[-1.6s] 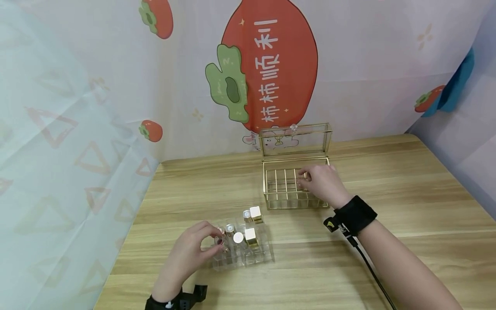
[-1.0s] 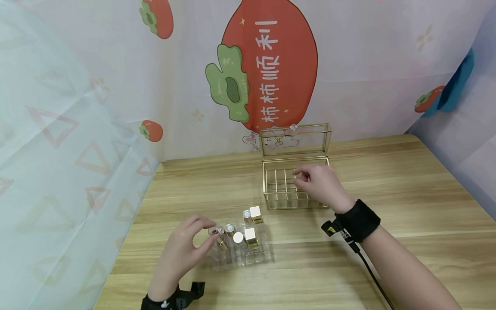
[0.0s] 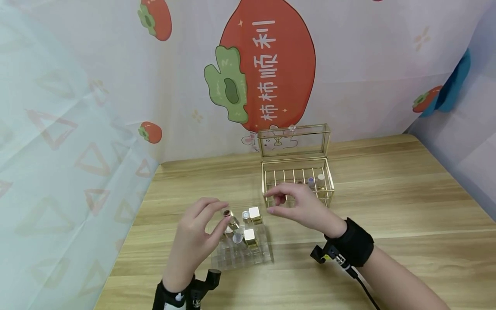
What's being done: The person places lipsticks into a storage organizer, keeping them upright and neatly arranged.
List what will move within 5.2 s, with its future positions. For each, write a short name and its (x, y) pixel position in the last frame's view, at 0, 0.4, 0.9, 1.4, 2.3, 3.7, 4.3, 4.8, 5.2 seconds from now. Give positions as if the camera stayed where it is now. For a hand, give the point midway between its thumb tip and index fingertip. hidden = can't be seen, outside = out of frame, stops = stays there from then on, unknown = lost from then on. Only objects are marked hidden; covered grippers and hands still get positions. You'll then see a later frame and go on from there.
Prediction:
rose-gold lipstick with clear cap: (232, 220) (246, 216) (257, 217) (261, 214) (280, 187) (298, 177) (306, 177) (310, 179) (310, 181)
left hand: (226, 212) (244, 210) (259, 213) (259, 212) (231, 211) (219, 227) (219, 232) stops
right hand: (263, 206) (253, 216) (251, 221) (254, 218) (273, 192) (292, 176) (300, 177) (306, 179) (305, 182)

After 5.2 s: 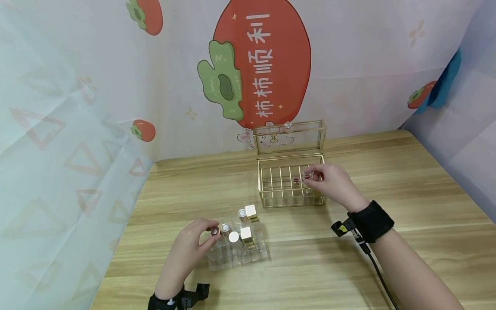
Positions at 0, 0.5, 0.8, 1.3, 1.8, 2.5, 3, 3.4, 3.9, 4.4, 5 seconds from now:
rose-gold lipstick with clear cap: (306, 178) (306, 182) (305, 183) (306, 185) (307, 187) (307, 193) stops
gold lipstick with clear cap: (216, 234) (216, 234) (216, 234) (217, 234) (217, 234) (213, 231) (210, 224) (206, 215) (214, 208) (230, 206) (244, 204)
left hand: (215, 232) (215, 232) (216, 233) (216, 233) (216, 233) (209, 230) (203, 222) (197, 212) (204, 205) (222, 203) (235, 203)
right hand: (302, 179) (301, 183) (302, 183) (300, 183) (300, 182) (298, 181) (290, 182) (281, 188) (269, 198) (252, 210) (247, 217)

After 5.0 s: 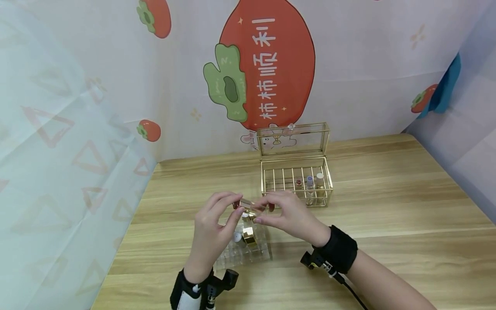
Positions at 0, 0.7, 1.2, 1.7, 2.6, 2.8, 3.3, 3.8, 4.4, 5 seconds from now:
gold lipstick with clear cap: (247, 204) (253, 204) (260, 202) (269, 190) (291, 176) (292, 177) (291, 178) (291, 178) (290, 179) (289, 184)
left hand: (239, 202) (238, 206) (242, 208) (235, 211) (226, 227) stops
right hand: (250, 217) (260, 209) (264, 203) (274, 191) (286, 176) stops

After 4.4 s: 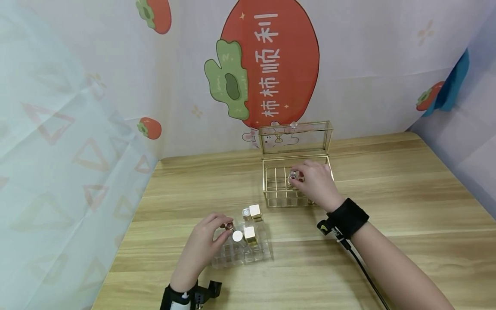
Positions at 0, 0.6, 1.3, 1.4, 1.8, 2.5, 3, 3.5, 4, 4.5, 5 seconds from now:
clear-capped lipstick with label: (230, 228) (230, 228) (231, 227) (230, 227) (226, 224) (218, 216) (218, 208) (230, 204) (249, 205) (253, 206) (257, 203)
left hand: (228, 228) (229, 228) (230, 229) (229, 229) (226, 225) (214, 215) (210, 208) (221, 205) (238, 210) (244, 211) (246, 207)
right hand: (287, 176) (286, 176) (285, 177) (285, 177) (281, 180) (276, 187) (269, 196) (261, 202) (256, 205) (257, 206) (261, 203)

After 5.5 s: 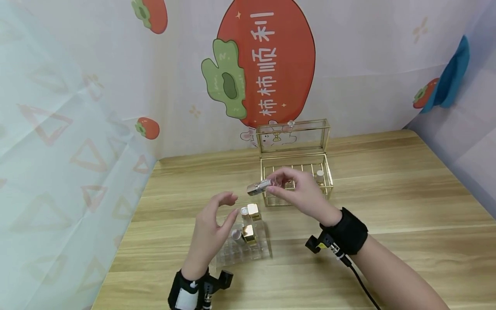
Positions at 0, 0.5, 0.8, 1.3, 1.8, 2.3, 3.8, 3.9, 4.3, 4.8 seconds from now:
clear-capped lipstick with label: (262, 186) (273, 176) (281, 174) (288, 176) (293, 177) (294, 178) (292, 182) (292, 182) (291, 184) (290, 190)
left hand: (232, 203) (232, 218) (232, 226) (235, 234) (237, 235) stops
right hand: (264, 187) (274, 175) (280, 173) (284, 175) (289, 178) (289, 180) (284, 183) stops

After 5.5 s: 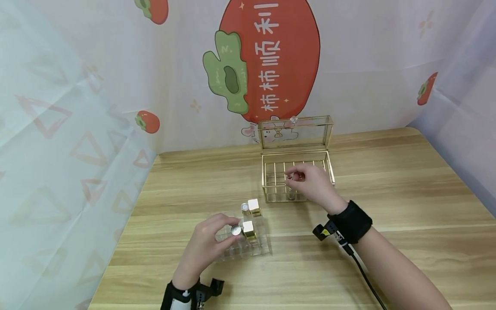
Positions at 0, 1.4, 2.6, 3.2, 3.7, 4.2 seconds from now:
silver cylindrical lipstick: (237, 232) (230, 217) (249, 204) (255, 205) (258, 203) (260, 200)
left hand: (237, 233) (220, 214) (235, 207) (241, 209) stops
right hand: (282, 179) (274, 187) (254, 208) (257, 208) (260, 206) (263, 198)

